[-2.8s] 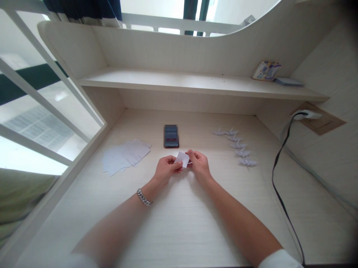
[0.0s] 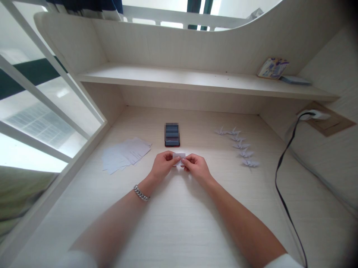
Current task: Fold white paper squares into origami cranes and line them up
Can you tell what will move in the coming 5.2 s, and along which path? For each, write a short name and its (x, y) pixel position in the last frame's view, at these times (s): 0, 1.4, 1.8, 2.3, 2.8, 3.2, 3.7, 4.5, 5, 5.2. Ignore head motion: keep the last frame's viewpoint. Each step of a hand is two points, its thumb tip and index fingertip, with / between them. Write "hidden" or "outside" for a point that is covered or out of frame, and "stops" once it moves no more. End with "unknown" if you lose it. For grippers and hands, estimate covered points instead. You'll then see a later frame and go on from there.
folded white paper square: (180, 159) (181, 163) (181, 163) (179, 161) (180, 162) (180, 165) (181, 167) stops

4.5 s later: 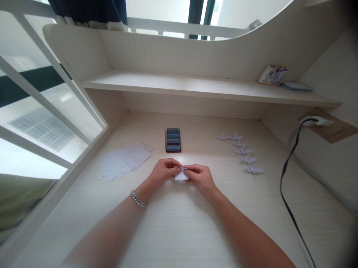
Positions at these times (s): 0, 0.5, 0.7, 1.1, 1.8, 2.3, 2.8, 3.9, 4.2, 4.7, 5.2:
left hand: (182, 170)/(182, 167) (180, 170)/(182, 169) (181, 171)/(183, 170) (181, 171)/(182, 170) (183, 172)/(183, 169) (182, 169)/(183, 164) (180, 166)/(181, 161) (181, 164)/(181, 159) (180, 162)/(181, 159) (183, 169)/(181, 161) (182, 166)/(182, 161)

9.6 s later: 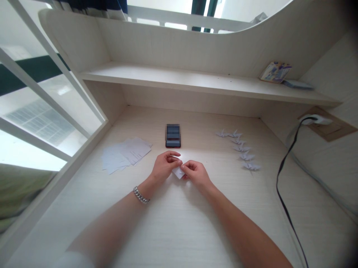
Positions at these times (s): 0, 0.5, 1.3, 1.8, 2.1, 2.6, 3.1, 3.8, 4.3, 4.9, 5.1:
folded white paper square: (178, 170) (178, 169) (177, 167) (178, 168) (180, 169) (183, 171) (185, 177) (190, 174) (185, 170) (181, 170) (178, 168)
left hand: (183, 162)/(180, 156) (182, 161)/(177, 154) (180, 159)/(176, 154) (181, 160)/(177, 154) (182, 161)/(180, 155) (182, 165)/(184, 165) (178, 172)/(179, 174) (177, 168)/(178, 171) (184, 162)/(183, 165) (179, 160)/(177, 163) (178, 158)/(176, 162)
right hand: (180, 166)/(182, 171) (180, 166)/(183, 171) (181, 166)/(182, 171) (182, 165)/(184, 169) (183, 165)/(183, 168) (186, 166)/(185, 169) (188, 171)/(188, 173) (191, 168)/(191, 170) (188, 165)/(187, 168) (190, 172)/(190, 174) (189, 168)/(188, 169)

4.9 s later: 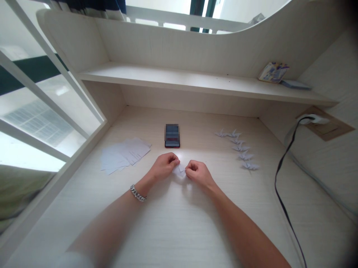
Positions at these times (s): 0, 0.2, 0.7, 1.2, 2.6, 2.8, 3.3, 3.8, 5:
folded white paper square: (180, 170) (177, 168) (181, 160) (184, 161) (184, 166) (184, 166) (184, 166) (184, 167) (182, 170)
left hand: (177, 160)/(176, 163) (176, 158)/(175, 162) (186, 165)/(183, 161) (186, 166)/(185, 162) (184, 166)/(185, 165) stops
right hand: (188, 172)/(189, 174) (188, 168)/(186, 169) (186, 162)/(185, 166) (187, 163)/(188, 164) (188, 166)/(188, 163) (188, 166)/(188, 164) (189, 166)/(187, 164) (189, 166)/(187, 163) (186, 166)/(185, 167)

